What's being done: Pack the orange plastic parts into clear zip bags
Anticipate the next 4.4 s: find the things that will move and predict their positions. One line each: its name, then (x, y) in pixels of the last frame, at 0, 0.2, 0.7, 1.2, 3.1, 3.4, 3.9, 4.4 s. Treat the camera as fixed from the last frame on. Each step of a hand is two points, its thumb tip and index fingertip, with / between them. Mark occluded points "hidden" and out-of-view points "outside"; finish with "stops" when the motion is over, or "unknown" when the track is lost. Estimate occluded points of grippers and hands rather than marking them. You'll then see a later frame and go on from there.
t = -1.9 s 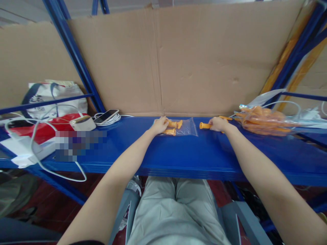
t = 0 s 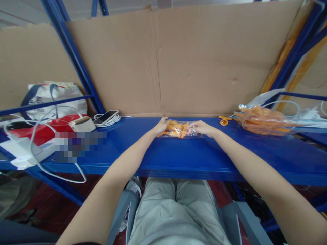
orange plastic part: (224, 121) (224, 121) (222, 119) (213, 124) (186, 127) hidden hidden hidden
right hand: (190, 132)/(186, 132) (193, 125)/(189, 126) (219, 119)/(220, 120) (216, 127)/(211, 123) (192, 132)/(192, 130) (188, 127)/(190, 125) (190, 125)/(191, 124) (192, 126)/(191, 124)

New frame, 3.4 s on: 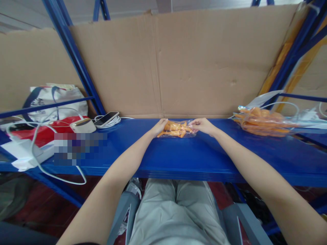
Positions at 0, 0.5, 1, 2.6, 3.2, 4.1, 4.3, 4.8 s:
clear zip bag with colorful header: (178, 129) (180, 129) (180, 130) (179, 130) (178, 132) (179, 137) stops
right hand: (188, 128)/(189, 126) (190, 126)/(191, 126) (192, 128)/(191, 125) (190, 123)/(191, 130) (197, 125)/(196, 127) (193, 127)/(194, 125) stops

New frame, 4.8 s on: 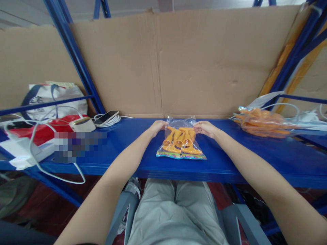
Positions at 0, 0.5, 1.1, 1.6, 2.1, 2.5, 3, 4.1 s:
clear zip bag with colorful header: (180, 140) (180, 139) (180, 141) (179, 140) (179, 140) (178, 139) (178, 139) (180, 147)
left hand: (167, 126)/(168, 125) (168, 126)/(167, 125) (168, 126)/(168, 125) (164, 129)/(168, 128) (164, 128)/(167, 130) (163, 128)/(167, 131) (163, 128)/(166, 131) (170, 125)/(174, 128)
right hand: (193, 127)/(194, 125) (195, 128)/(193, 125) (194, 127)/(194, 124) (194, 129)/(194, 127) (196, 128)/(195, 130) (193, 129)/(192, 125) (192, 129)/(190, 128) (186, 132)/(188, 131)

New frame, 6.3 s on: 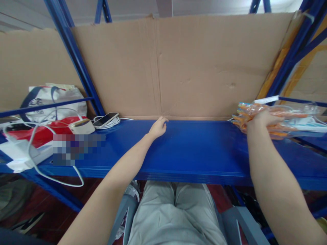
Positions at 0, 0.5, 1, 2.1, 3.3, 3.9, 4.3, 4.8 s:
left hand: (164, 124)/(168, 122) (164, 124)/(169, 122) (164, 124)/(169, 122) (164, 127)/(168, 128) (121, 126)/(113, 121) (146, 123)/(145, 117) (150, 124)/(154, 123) (150, 124)/(155, 123)

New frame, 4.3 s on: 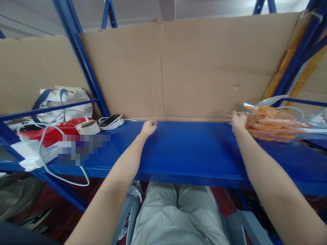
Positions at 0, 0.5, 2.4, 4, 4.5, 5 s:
clear zip bag with colorful header: (268, 114) (268, 114) hidden (189, 128) stops
left hand: (154, 125)/(157, 124) (154, 125)/(158, 124) (155, 126)/(159, 125) (157, 127)/(160, 126) (172, 133)/(177, 128) (174, 127)/(176, 127)
right hand: (233, 112)/(231, 112) (258, 112)/(248, 109) unknown

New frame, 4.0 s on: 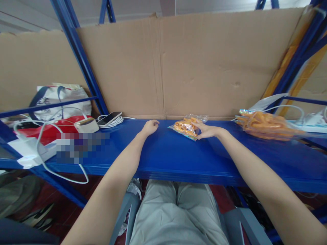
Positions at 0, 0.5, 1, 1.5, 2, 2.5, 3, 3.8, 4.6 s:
clear zip bag with colorful header: (188, 127) (189, 126) (188, 125) (184, 121) (185, 121) (187, 119) (189, 118) (192, 118) (193, 118)
left hand: (156, 125)/(160, 124) (171, 131)/(177, 127) (173, 125)/(176, 126) (174, 118)/(175, 119) (174, 121)/(175, 122) (178, 119)/(178, 121) (178, 116)/(179, 119) (181, 119)/(181, 121) (180, 119)/(181, 120)
right hand: (194, 138)/(186, 123) (194, 138)/(184, 127) (194, 139)/(184, 124) (192, 121)/(189, 121) (196, 118)/(194, 120) (198, 116)/(199, 120) (195, 114)/(198, 116) stops

